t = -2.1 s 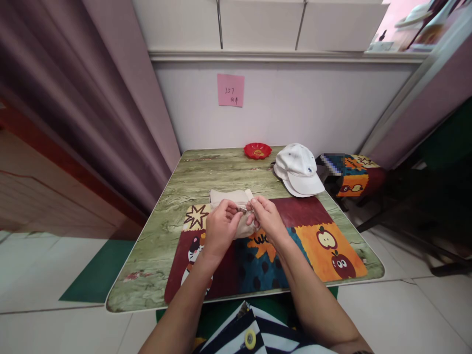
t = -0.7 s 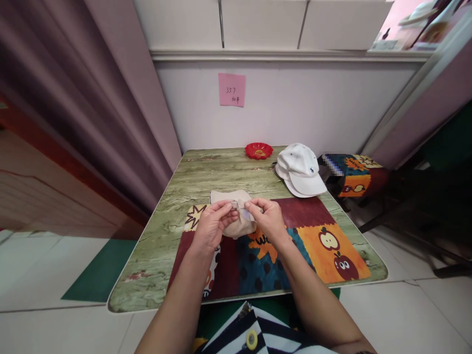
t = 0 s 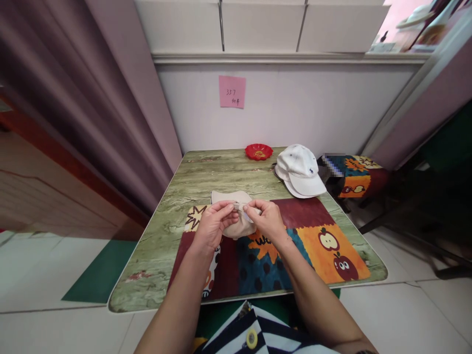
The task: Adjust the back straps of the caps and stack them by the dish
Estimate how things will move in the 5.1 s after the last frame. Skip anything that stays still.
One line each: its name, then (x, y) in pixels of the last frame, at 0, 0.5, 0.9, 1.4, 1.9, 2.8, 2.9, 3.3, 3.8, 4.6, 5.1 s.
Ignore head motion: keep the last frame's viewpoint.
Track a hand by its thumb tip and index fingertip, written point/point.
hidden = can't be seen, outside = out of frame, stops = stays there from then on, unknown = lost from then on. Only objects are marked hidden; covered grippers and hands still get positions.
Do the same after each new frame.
left hand: (235, 207)/(233, 204) (240, 209)/(236, 207) (241, 210)/(239, 208) (242, 212)/(240, 208) (245, 216)/(238, 213) (245, 222)/(240, 207) (245, 220)/(242, 210) (245, 214)/(242, 208) (247, 217)/(244, 210) (243, 219)/(238, 200) (231, 211)/(228, 216)
right hand: (245, 207)/(246, 213) (250, 209)/(249, 215) (249, 208)/(247, 215) (249, 210)/(246, 214) (250, 212)/(248, 215) (250, 212)/(249, 216) (249, 212)/(248, 217) (246, 210)/(246, 215) (246, 210)/(247, 215) (256, 206)/(251, 214) (249, 213)/(245, 211)

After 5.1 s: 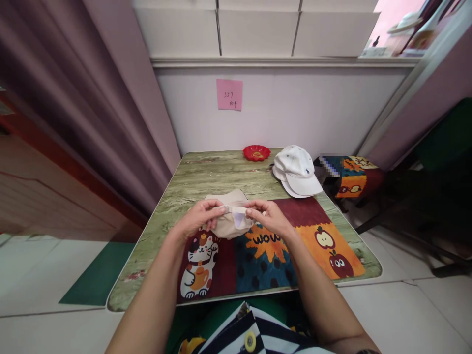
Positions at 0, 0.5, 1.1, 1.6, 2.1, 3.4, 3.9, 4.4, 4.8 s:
beige baseball cap: (232, 213) (227, 215) (227, 216) (227, 215) (226, 214) (240, 214) (244, 207) (290, 124) (297, 161)
left hand: (228, 210)/(225, 215) (220, 215)/(222, 214) (227, 214)/(224, 216) (216, 214)/(215, 217) (212, 217)/(211, 219) (220, 200)/(222, 202) (226, 205)/(226, 199) (242, 191)/(243, 196) (243, 199)/(243, 201)
right hand: (246, 212)/(242, 210) (235, 212)/(234, 214) (233, 212)/(234, 217) (247, 200)/(244, 215) (244, 224)/(247, 220) (265, 195)/(267, 199) (264, 226)/(258, 244) (313, 144)/(310, 142) (310, 177)/(311, 180)

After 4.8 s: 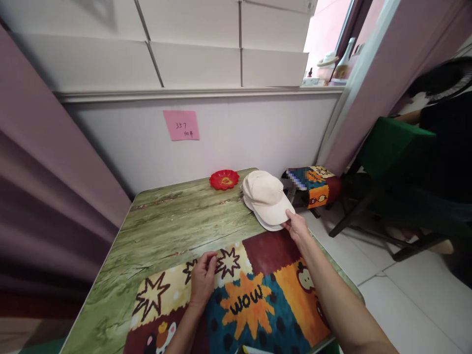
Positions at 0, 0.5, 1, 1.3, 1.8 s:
left hand: (216, 257)/(217, 256) (216, 261)/(218, 260) (217, 262)/(220, 263) (216, 259)/(218, 264) (186, 208)/(200, 220)
right hand: (285, 209)/(286, 211) (288, 215)/(297, 214) (242, 269)/(245, 276) (220, 267)/(223, 280) (213, 200)/(213, 224)

